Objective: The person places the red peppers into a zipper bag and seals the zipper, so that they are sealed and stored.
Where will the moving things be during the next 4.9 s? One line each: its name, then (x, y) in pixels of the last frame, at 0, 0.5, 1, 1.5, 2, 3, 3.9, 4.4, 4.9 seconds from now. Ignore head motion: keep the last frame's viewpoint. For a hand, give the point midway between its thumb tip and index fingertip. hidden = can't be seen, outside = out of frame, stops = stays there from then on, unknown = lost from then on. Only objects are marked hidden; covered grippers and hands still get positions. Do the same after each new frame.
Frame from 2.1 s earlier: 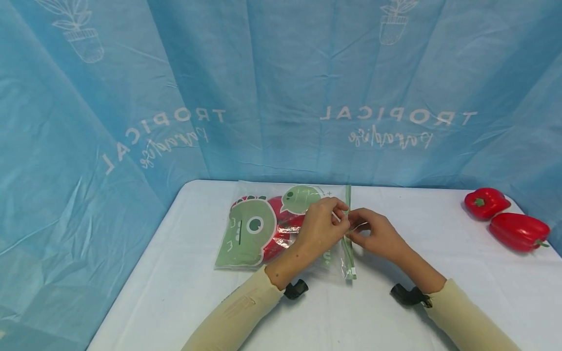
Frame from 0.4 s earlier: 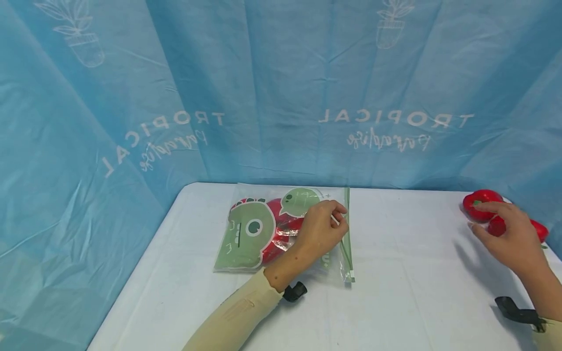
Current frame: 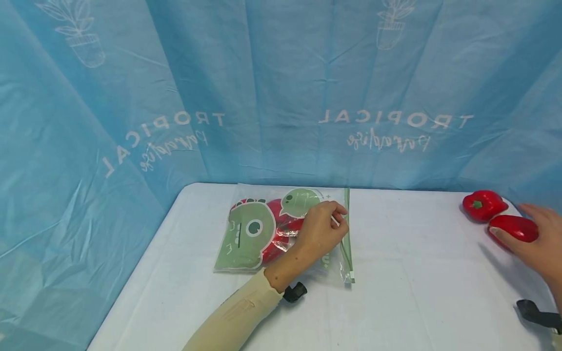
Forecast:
red bell pepper: (515, 232) (516, 232) (518, 231) (518, 224) (496, 215) (433, 221) (362, 230) (348, 232) (341, 235)
right hand: (503, 222) (513, 230) (515, 231) (515, 222) (490, 216) (426, 222) (356, 230) (341, 231) (338, 235)

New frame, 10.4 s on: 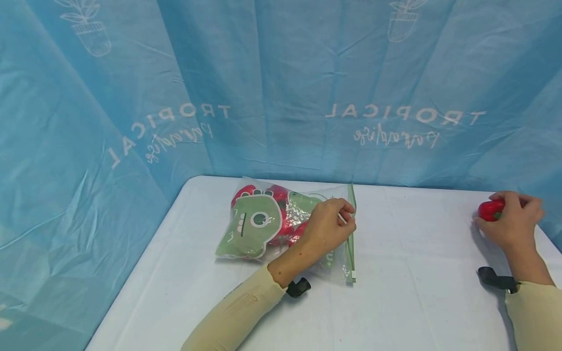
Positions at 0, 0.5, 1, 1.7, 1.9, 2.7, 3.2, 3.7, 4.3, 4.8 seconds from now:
red bell pepper: (494, 210) (489, 205) (470, 198) (435, 196) (424, 199) (384, 213) (360, 218) (341, 218) hidden hidden
right hand: (484, 210) (479, 205) (456, 198) (426, 197) (416, 200) (381, 209) (361, 215) (346, 215) (336, 214) (342, 215)

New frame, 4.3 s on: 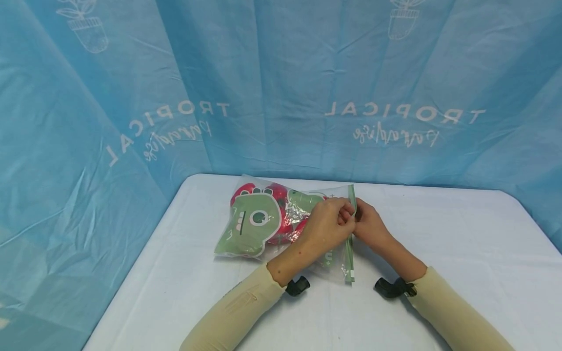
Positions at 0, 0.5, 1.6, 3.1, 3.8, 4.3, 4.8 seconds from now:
left hand: (345, 217) (345, 217) (345, 214) (355, 267) (343, 250) stops
right hand: (335, 213) (341, 213) (349, 244) (343, 238) (345, 234) (344, 244) (346, 243)

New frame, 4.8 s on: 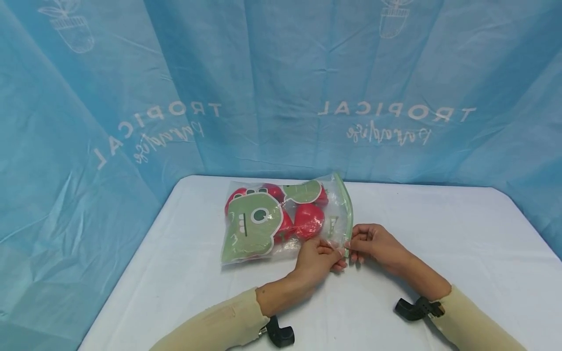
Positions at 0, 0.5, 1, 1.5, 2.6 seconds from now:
clear zipper bag with green dinosaur print: (287, 218) (288, 220) (293, 218) (301, 217) (310, 214)
red bell pepper: (307, 221) (309, 221) (316, 222) (323, 222) (330, 219)
red bell pepper: (314, 196) (314, 196) (321, 198) (330, 199) (336, 196)
left hand: (334, 248) (335, 252) (337, 255) (342, 261) (354, 260)
right hand: (340, 243) (341, 222) (344, 198) (353, 182) (363, 178)

